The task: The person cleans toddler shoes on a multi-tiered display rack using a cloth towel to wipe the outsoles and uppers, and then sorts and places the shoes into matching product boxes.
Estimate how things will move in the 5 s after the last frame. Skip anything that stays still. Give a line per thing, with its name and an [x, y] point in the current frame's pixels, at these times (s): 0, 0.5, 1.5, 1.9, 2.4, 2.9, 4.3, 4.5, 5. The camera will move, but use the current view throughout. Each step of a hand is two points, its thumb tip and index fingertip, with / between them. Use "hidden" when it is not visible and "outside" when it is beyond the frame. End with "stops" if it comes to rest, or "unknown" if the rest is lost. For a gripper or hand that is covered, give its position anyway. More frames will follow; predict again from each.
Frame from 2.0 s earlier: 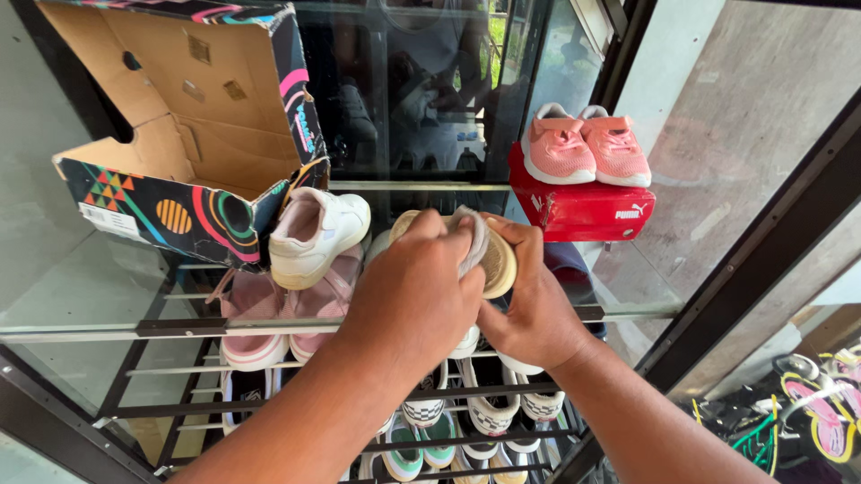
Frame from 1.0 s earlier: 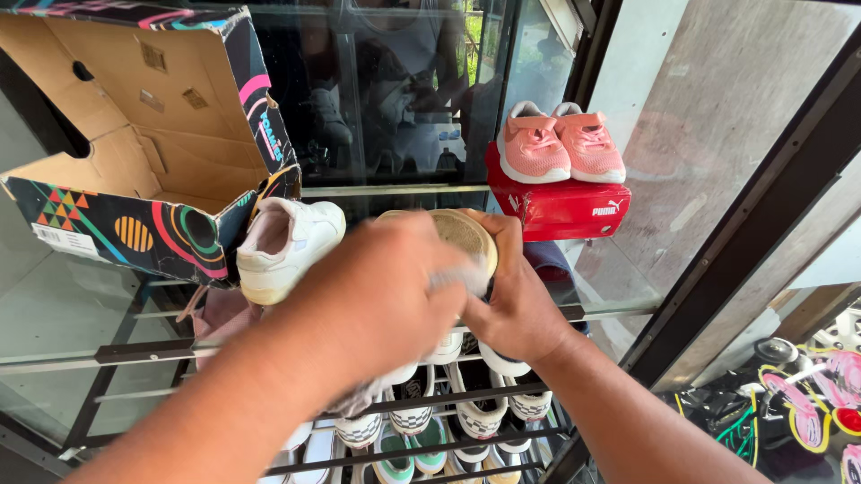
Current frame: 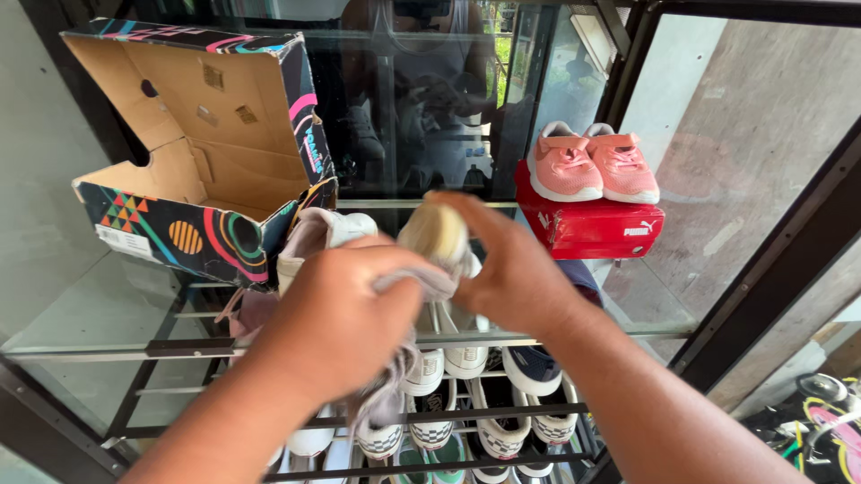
gray cloth towel: [397, 343] [372, 300] [396, 299] [413, 297] [374, 331] [386, 330] [418, 341] [395, 406] [413, 348]
white toddler sneaker: [437, 249] [446, 250] [458, 262] [469, 260] [499, 273] [459, 297] [482, 284] [472, 284] [472, 279]
left hand: [420, 279]/[447, 273] [350, 195]/[380, 200] [416, 271]/[437, 233] [428, 272]/[442, 233] [356, 251]/[379, 257] [355, 274]/[387, 265] [434, 290]/[441, 259] [431, 320]/[437, 296] [422, 258]/[408, 227]
right hand: [429, 286]/[434, 192] [423, 277]/[440, 185] [465, 228]/[479, 198] [471, 222]/[485, 220] [470, 296]/[465, 224] [428, 253]/[424, 248] [466, 304]/[480, 250] [468, 301]/[483, 250] [468, 240]/[483, 238]

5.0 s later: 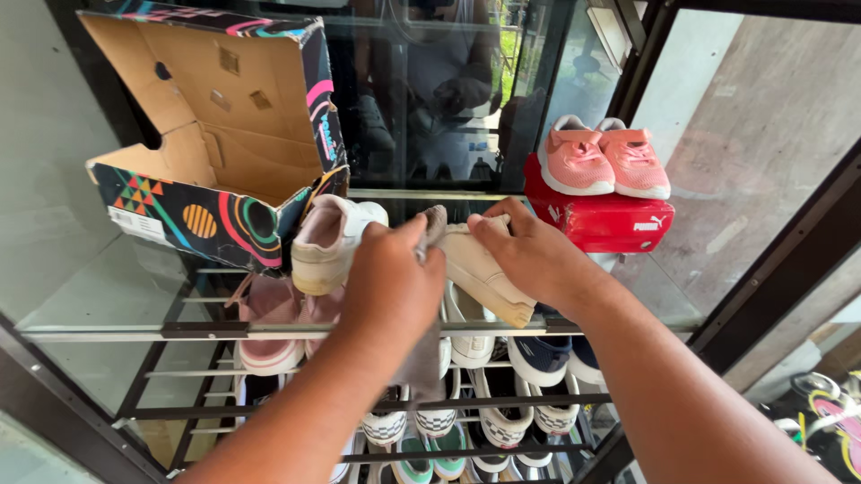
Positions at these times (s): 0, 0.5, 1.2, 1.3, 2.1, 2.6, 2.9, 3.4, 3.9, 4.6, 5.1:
gray cloth towel: [424, 336] [413, 349] [434, 238] [463, 260] [375, 388] [450, 343] [401, 417] [409, 356] [442, 321] [404, 374] [358, 339]
white toddler sneaker: [482, 269] [485, 268] [481, 264] [478, 256] [476, 279] [470, 281] [468, 278] [466, 245] [489, 251] [494, 262] [459, 264]
left hand: [434, 247]/[421, 215] [433, 237]/[422, 201] [441, 268]/[432, 226] [473, 288]/[471, 269] [409, 273]/[401, 266] [454, 368]/[457, 319] [402, 325]/[401, 291] [430, 258]/[439, 207] [455, 232]/[479, 186] [428, 277]/[441, 238] [372, 253]/[366, 229]
right hand: [480, 230]/[494, 229] [504, 227]/[495, 210] [511, 231]/[499, 207] [511, 219]/[504, 228] [489, 258]/[490, 209] [475, 358]/[446, 245] [468, 362]/[415, 263] [441, 259]/[451, 185] [471, 251]/[476, 176] [526, 252]/[538, 216] [511, 199]/[508, 247]

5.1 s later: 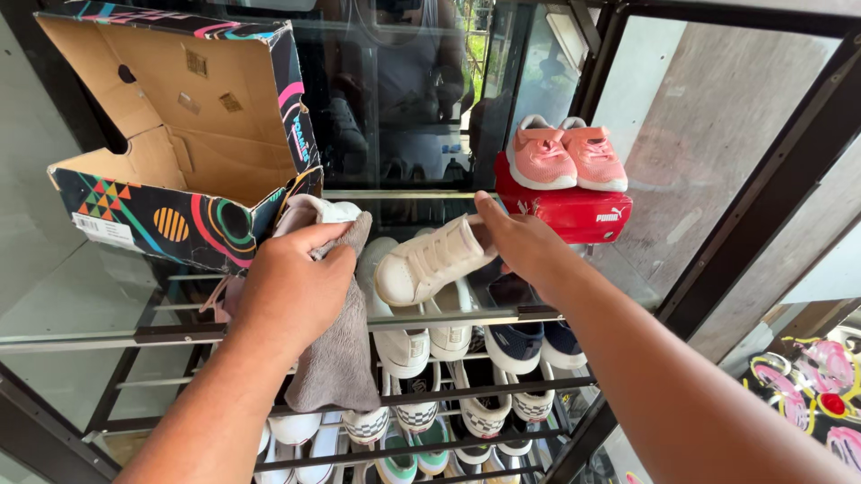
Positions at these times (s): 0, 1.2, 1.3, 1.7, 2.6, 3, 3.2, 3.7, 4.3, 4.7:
gray cloth towel: [336, 336] [399, 370] [355, 399] [395, 352] [383, 331] [362, 352] [405, 351] [412, 373] [369, 391] [335, 371]
left hand: [347, 251]/[341, 228] [413, 300]/[421, 274] [400, 301]/[406, 288] [407, 268]/[402, 257] [409, 241]/[403, 224] [395, 246]/[392, 228] [420, 285]/[421, 250] [440, 299]/[454, 284] [396, 326]/[424, 304] [357, 296]/[364, 264]
right hand: [482, 196]/[481, 243] [430, 217]/[422, 202] [432, 219]/[420, 209] [432, 222]/[420, 209] [431, 221]/[418, 207] [432, 220]/[419, 211] [433, 220]/[420, 207] [433, 219]/[421, 206] [432, 227]/[434, 216] [454, 258]/[458, 219]

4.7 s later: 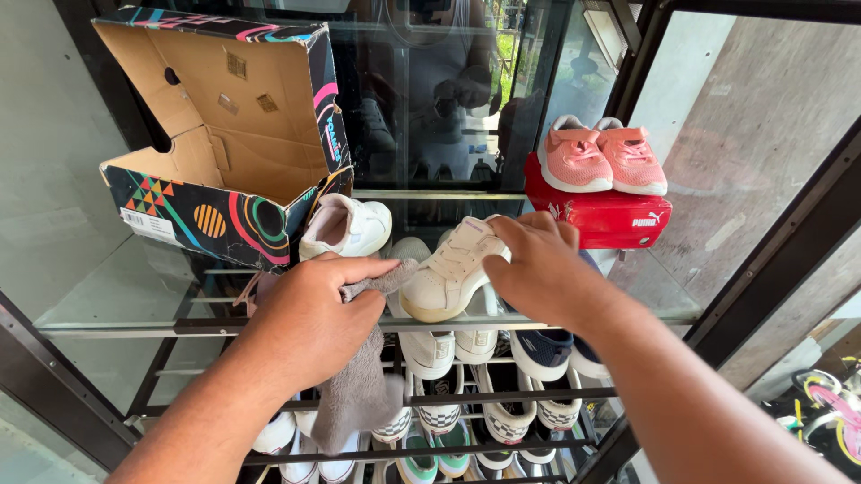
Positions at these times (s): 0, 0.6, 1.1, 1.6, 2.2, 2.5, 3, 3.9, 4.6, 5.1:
gray cloth towel: [361, 370] [413, 332] [447, 372] [482, 387] [452, 380] [437, 372] [441, 391] [452, 340] [388, 347] [397, 339]
white toddler sneaker: [455, 269] [475, 258] [476, 253] [467, 246] [461, 245] [460, 244] [459, 242] [483, 239] [518, 248] [521, 253]
left hand: [385, 295]/[391, 264] [418, 247]/[414, 209] [448, 260]/[452, 237] [495, 292]/[495, 266] [453, 283]/[449, 260] [446, 287]/[444, 255] [481, 307]/[496, 281] [475, 256]/[494, 211] [387, 266]/[393, 234] [395, 262]/[403, 235]
right hand: [482, 260]/[487, 219] [489, 223]/[488, 244] [492, 217]/[494, 236] [496, 217]/[494, 234] [485, 227]/[487, 233] [482, 302]/[506, 235] [485, 307]/[498, 244] [481, 283]/[484, 193] [555, 299]/[562, 230] [550, 280]/[573, 238]

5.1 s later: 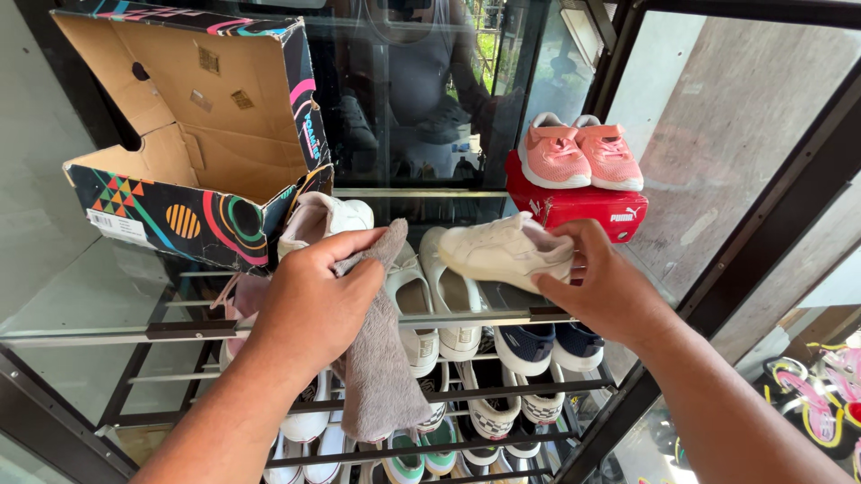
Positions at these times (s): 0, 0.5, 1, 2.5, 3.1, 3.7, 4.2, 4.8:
gray cloth towel: [379, 343] [313, 377] [264, 404] [293, 365] [302, 353] [316, 357] [316, 365] [370, 395]
white toddler sneaker: [323, 225] [323, 225] [273, 246] [357, 290] [368, 287] [357, 276] [348, 271] [349, 262]
left hand: [377, 264]/[385, 236] [308, 290]/[323, 275] [244, 315]/[261, 291] [322, 255]/[322, 242] [323, 250]/[323, 236] [318, 259]/[305, 261] [318, 257]/[315, 241] [368, 295]/[369, 266]
right hand: [535, 280]/[557, 237] [405, 295]/[409, 253] [288, 279]/[300, 234] [381, 298]/[390, 241] [381, 295]/[387, 241] [380, 286]/[395, 234] [369, 251]/[395, 224] [379, 241]/[398, 229]

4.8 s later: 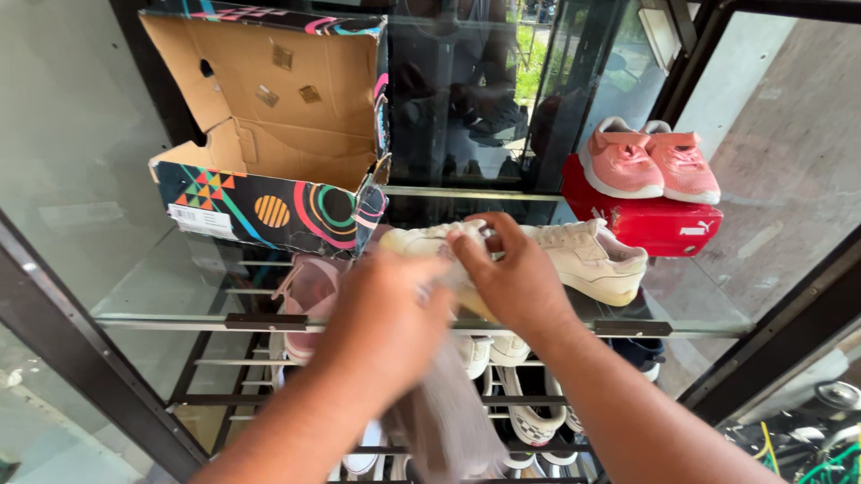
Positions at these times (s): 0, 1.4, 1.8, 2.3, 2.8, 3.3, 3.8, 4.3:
gray cloth towel: [444, 397] [397, 370] [413, 382] [393, 380] [390, 360] [404, 366] [407, 379] [398, 363]
left hand: [445, 295]/[444, 265] [415, 269]/[406, 256] [441, 289]/[444, 267] [425, 279]/[427, 260] [415, 256]/[411, 240] [434, 272]/[438, 254] [443, 280]/[440, 264] [421, 261]/[424, 248]

